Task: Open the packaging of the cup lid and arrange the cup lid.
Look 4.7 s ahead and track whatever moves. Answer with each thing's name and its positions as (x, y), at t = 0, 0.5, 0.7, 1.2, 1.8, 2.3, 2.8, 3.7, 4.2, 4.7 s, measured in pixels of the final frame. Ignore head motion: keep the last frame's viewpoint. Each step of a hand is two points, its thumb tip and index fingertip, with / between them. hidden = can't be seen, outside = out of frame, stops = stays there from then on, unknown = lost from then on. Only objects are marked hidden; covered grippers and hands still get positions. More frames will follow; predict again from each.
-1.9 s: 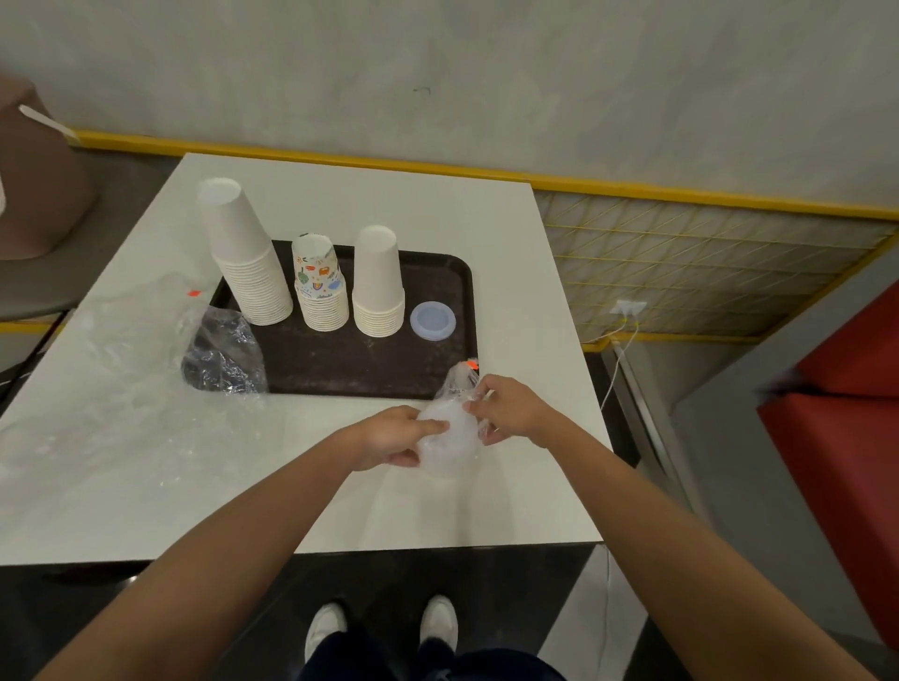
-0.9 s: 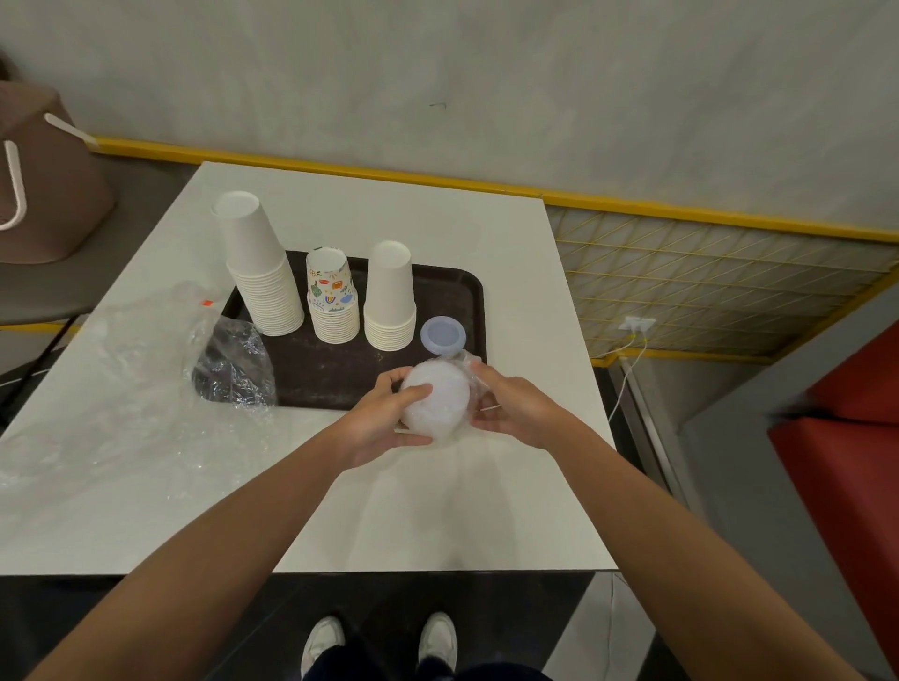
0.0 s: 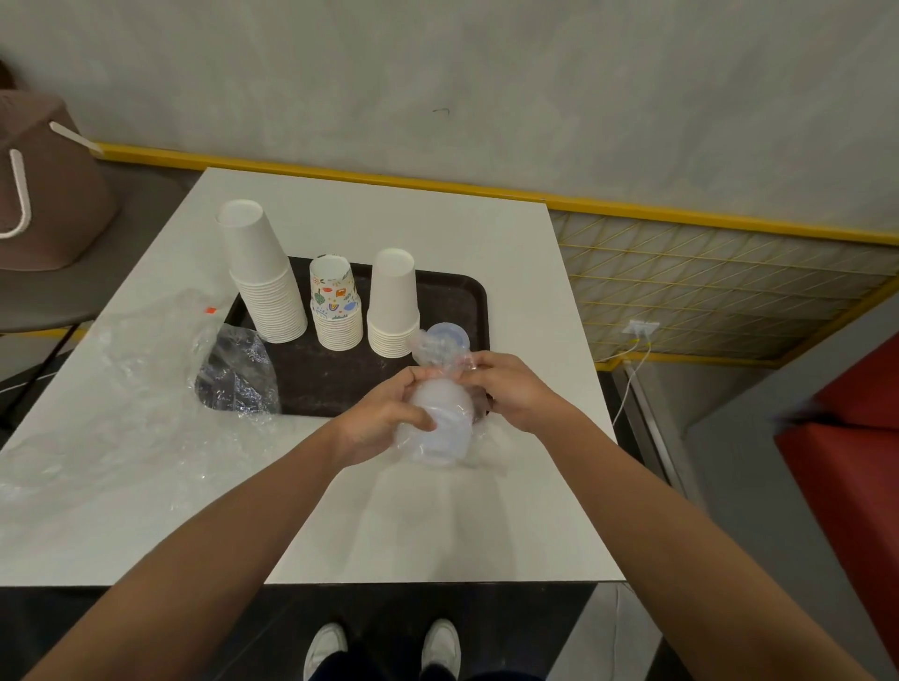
clear lid bag with orange tape: (441, 397) (461, 343) (462, 338) (452, 336) (448, 347) (446, 345) (447, 334) (455, 358) (453, 352) (450, 342)
small stack of translucent cup lids: (441, 407) (436, 366) (436, 354) (437, 356) (439, 344) (445, 363) (442, 362) (451, 377) (454, 372) (474, 329)
small stack of translucent cup lids: (440, 424) (429, 382) (424, 367) (426, 374) (426, 359) (436, 382) (431, 381) (426, 389) (421, 379) (411, 374)
small stack of translucent cup lids: (438, 442) (422, 398) (413, 381) (416, 391) (412, 375) (428, 402) (419, 399) (407, 396) (400, 388) (399, 386)
left hand: (436, 430)/(450, 379) (430, 357)/(431, 359) (431, 364)/(418, 345) (432, 382)/(422, 341) (428, 364)/(424, 329) (440, 361)/(442, 349) (431, 360)/(440, 362) (434, 362)/(450, 354) (420, 347)/(438, 342) (414, 352)/(420, 339)
right hand: (452, 377)/(448, 367) (463, 358)/(484, 314) (477, 331)/(478, 323) (479, 292)/(482, 270) (457, 302)/(484, 312) (445, 287)/(456, 295) (471, 318)/(447, 312) (446, 372)/(436, 361) (455, 370)/(445, 342) (479, 325)/(472, 311)

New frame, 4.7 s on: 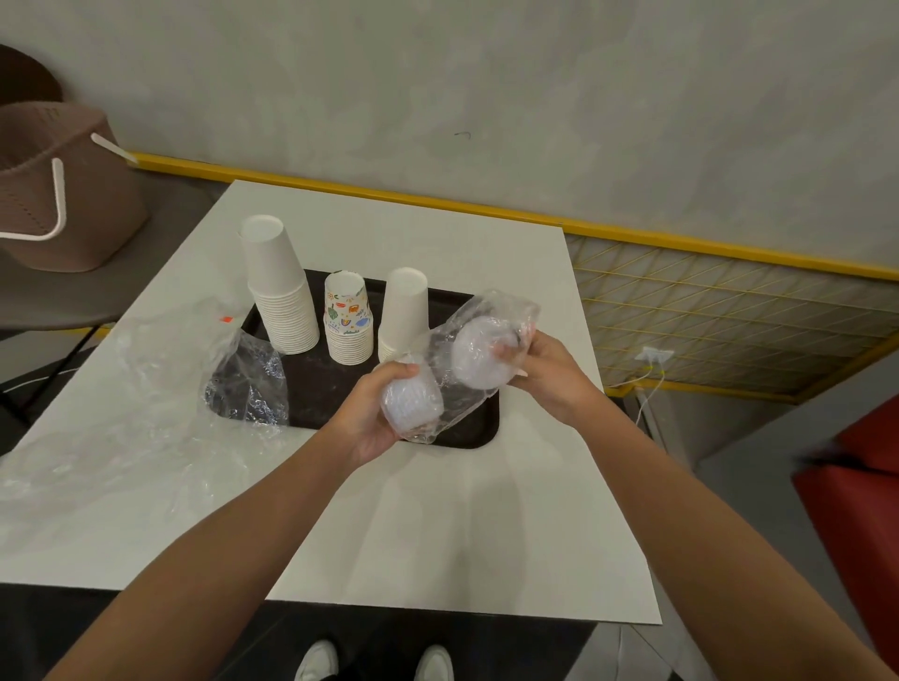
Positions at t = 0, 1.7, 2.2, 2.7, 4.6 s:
clear lid bag with orange tape: (458, 365) (409, 347) (408, 348) (406, 350) (394, 394)
small stack of translucent cup lids: (483, 352) hidden hidden (444, 352) (437, 346)
small stack of translucent cup lids: (417, 395) (367, 375) (367, 376) (364, 371) (373, 400)
small stack of translucent cup lids: (405, 406) (351, 382) (352, 383) (350, 378) (341, 403)
left hand: (422, 374)/(429, 359) (364, 351)/(382, 346) (364, 355)/(382, 350) (367, 354)/(383, 347) (353, 372)/(368, 378)

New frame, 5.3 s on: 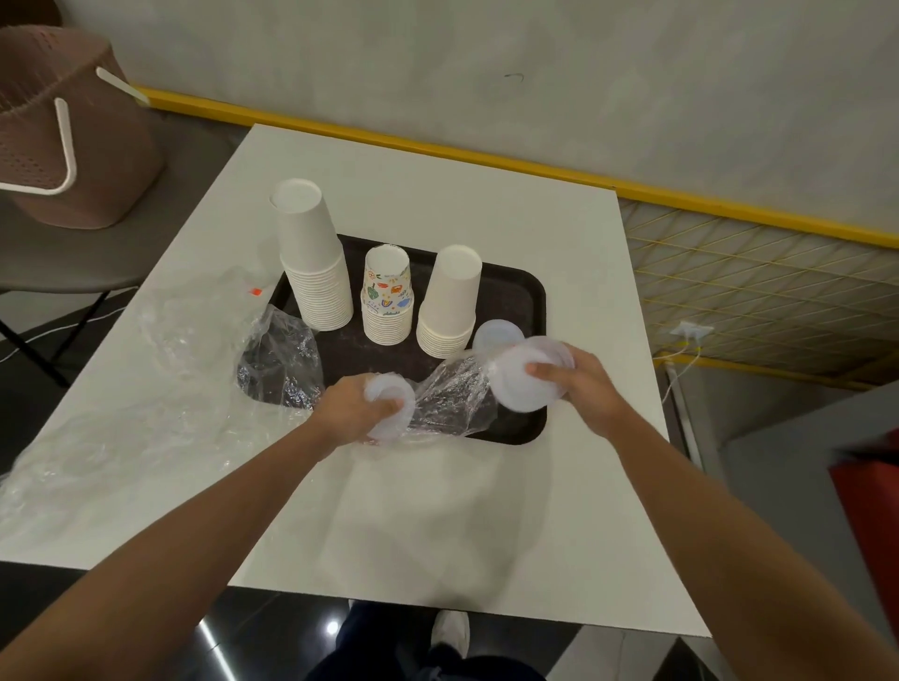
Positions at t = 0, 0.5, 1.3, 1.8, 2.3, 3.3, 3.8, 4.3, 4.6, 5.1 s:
clear lid bag with orange tape: (447, 397) (445, 452) (458, 442) (459, 441) (458, 440) (459, 438) (460, 438) (468, 427) (471, 404) (475, 396)
small stack of translucent cup lids: (530, 374) (534, 327) (502, 327) (492, 330) (492, 334) (488, 331) (491, 330) (506, 333) stops
small stack of translucent cup lids: (389, 403) (387, 429) (402, 415) (404, 413) (402, 412) (404, 411) (404, 410) (407, 405) (410, 402) (419, 397)
left hand: (401, 399)/(392, 382) (395, 440)/(396, 406) (413, 419)/(410, 388) (413, 418)/(411, 387) (413, 416)/(410, 388) (415, 414)/(411, 386) (415, 413)/(412, 386) (422, 391)/(423, 373) (413, 366)/(415, 371) (402, 367)/(406, 365)
right hand: (522, 367)/(526, 346) (533, 313)/(549, 316) (505, 313)/(506, 290) (481, 361)/(494, 301) (478, 353)/(491, 309) (476, 351)/(485, 311) (471, 353)/(488, 301) (519, 317)/(540, 299) (544, 356)/(540, 372) (566, 360)/(563, 367)

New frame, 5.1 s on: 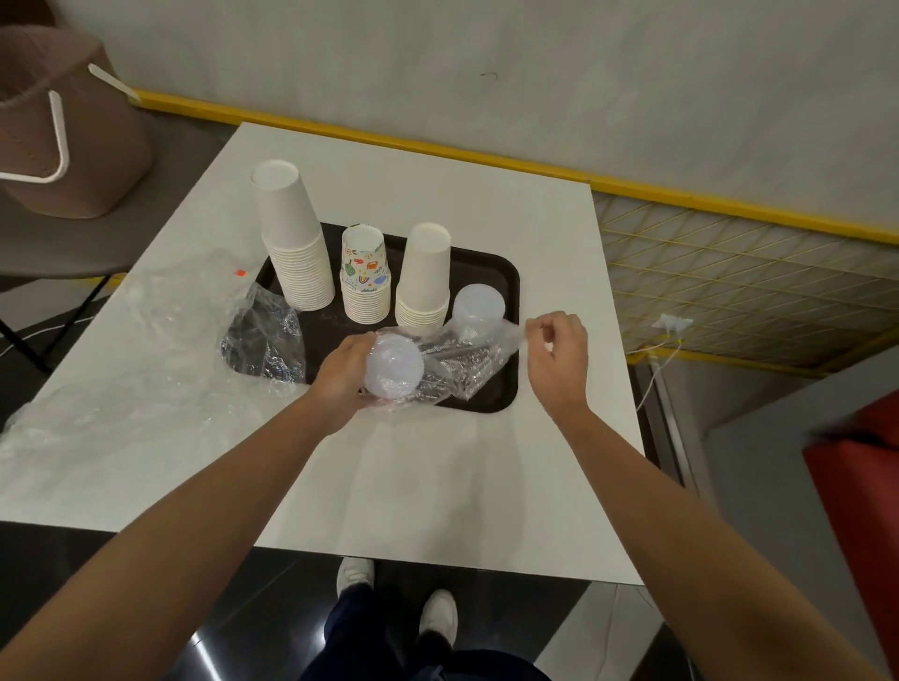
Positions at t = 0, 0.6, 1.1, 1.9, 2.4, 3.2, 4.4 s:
clear lid bag with orange tape: (445, 362) (445, 354) (431, 365) (414, 357) (401, 367) (420, 367) (420, 367)
small stack of translucent cup lids: (393, 365) (412, 358) (412, 368) (462, 345) (499, 332) (476, 292) (477, 296)
left hand: (375, 335)/(381, 336) (384, 339)/(392, 341) (404, 338)/(397, 338) (351, 332)/(358, 330) (337, 371)/(352, 360) (402, 336)/(393, 310) (410, 331)/(401, 308)
right hand: (530, 326)/(527, 334) (420, 365)/(436, 323) (407, 393)/(420, 353) (441, 375)/(447, 339) (481, 355)/(490, 308) (470, 316)/(482, 263) (461, 291)/(478, 257)

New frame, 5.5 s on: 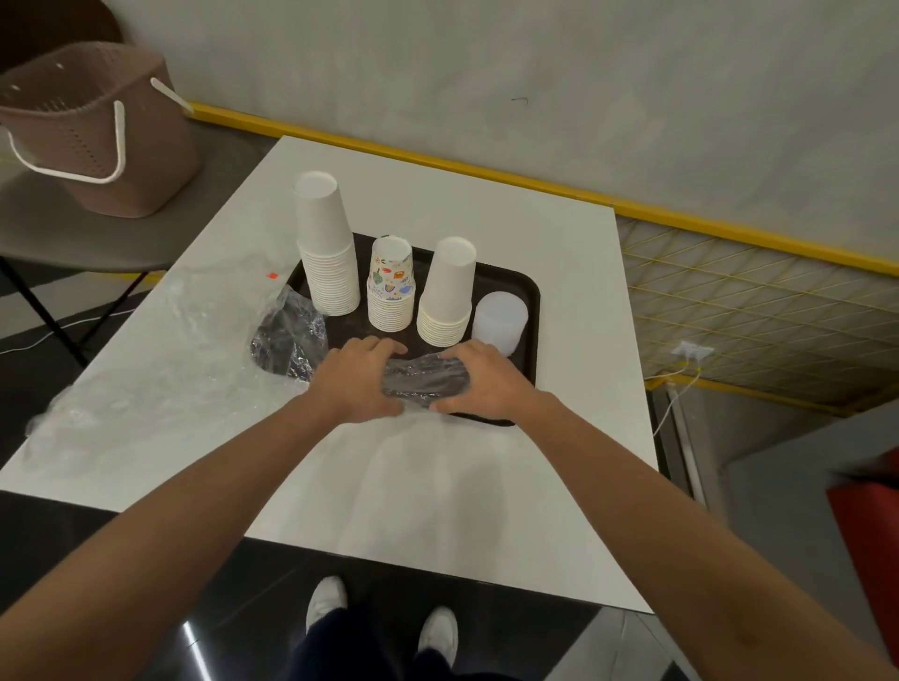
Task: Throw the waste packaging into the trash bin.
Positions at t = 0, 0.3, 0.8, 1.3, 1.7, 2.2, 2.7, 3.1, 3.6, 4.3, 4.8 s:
clear lid bag with orange tape: (426, 379) (415, 379) (416, 386) (391, 386) (386, 388) (369, 390) (314, 423) (185, 412) outside (11, 380) (123, 438)
clear crinkled plastic sleeve: (287, 362) (287, 362) (287, 362) (310, 374) (328, 379) (319, 375) (258, 396) (131, 417) outside outside (116, 438)
left hand: (402, 407)/(401, 347) (383, 387)/(392, 381) (334, 341)/(334, 303) (296, 407)/(286, 335) (286, 368)/(289, 329) (290, 350)/(279, 347) (193, 343)/(182, 344) (21, 348)/(50, 332) outside outside (104, 448)/(105, 425)
right hand: (429, 407)/(438, 358) (418, 412)/(421, 370) (422, 352)/(428, 354) (391, 361)/(382, 332) (382, 375)/(379, 335) (367, 354)/(381, 350) (330, 365)/(331, 346) (211, 361)/(181, 360) outside outside/(18, 338) (106, 450)/(128, 421)

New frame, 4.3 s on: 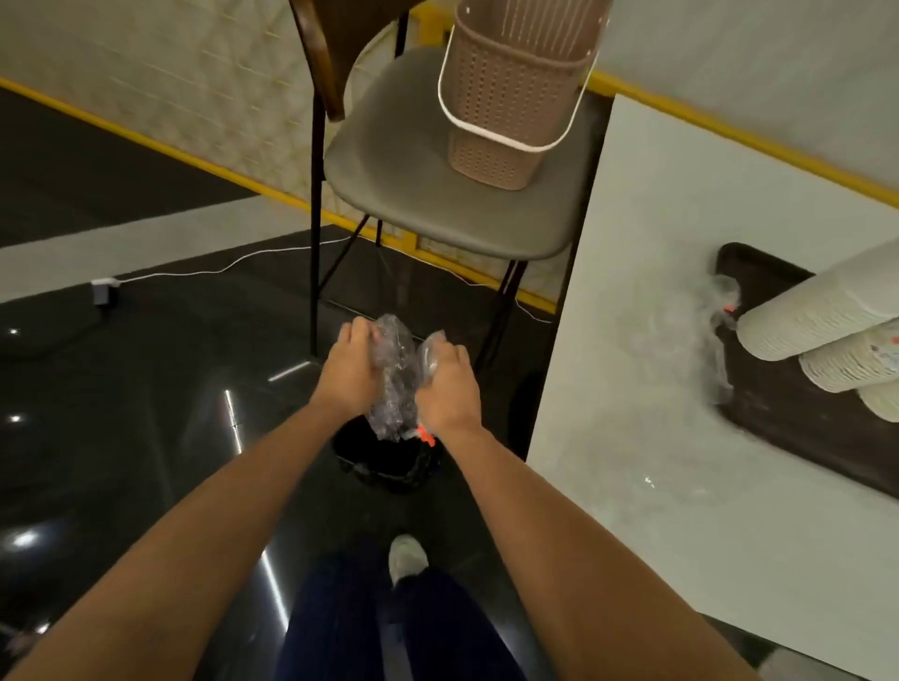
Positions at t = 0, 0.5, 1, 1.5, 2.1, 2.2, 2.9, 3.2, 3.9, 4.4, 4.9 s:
clear lid bag with orange tape: (427, 379) (396, 414) (394, 438) (393, 437) (393, 437) (393, 437) (393, 437) (393, 437) (393, 437) (393, 437) hidden
clear crinkled plastic sleeve: (392, 376) (377, 408) (381, 424) (381, 431) (381, 431) (381, 431) (381, 431) (381, 431) (381, 431) (381, 431) hidden
long clear plastic sleeve with orange sticker: (660, 386) (660, 386) (660, 386) (660, 386) (660, 386) (660, 386) (660, 386) (660, 386) (648, 390) (598, 365) (447, 347)
left hand: (372, 369)/(373, 346) (374, 420)/(370, 394) (379, 436)/(384, 430) (360, 418)/(373, 405) (393, 343)/(395, 293) (429, 350)/(428, 285) (671, 497)/(667, 392) (640, 488)/(690, 417) (616, 432)/(621, 420) (561, 392)/(564, 383) (405, 371)/(399, 364)
right hand: (423, 384)/(432, 331) (386, 426)/(398, 396) (394, 440)/(397, 436) (384, 417)/(386, 411) (423, 329)/(432, 314) (466, 326)/(476, 310) (689, 342)/(719, 289) (659, 348)/(696, 271) (695, 326)/(696, 313) (662, 285)/(663, 283) (512, 283)/(524, 266)

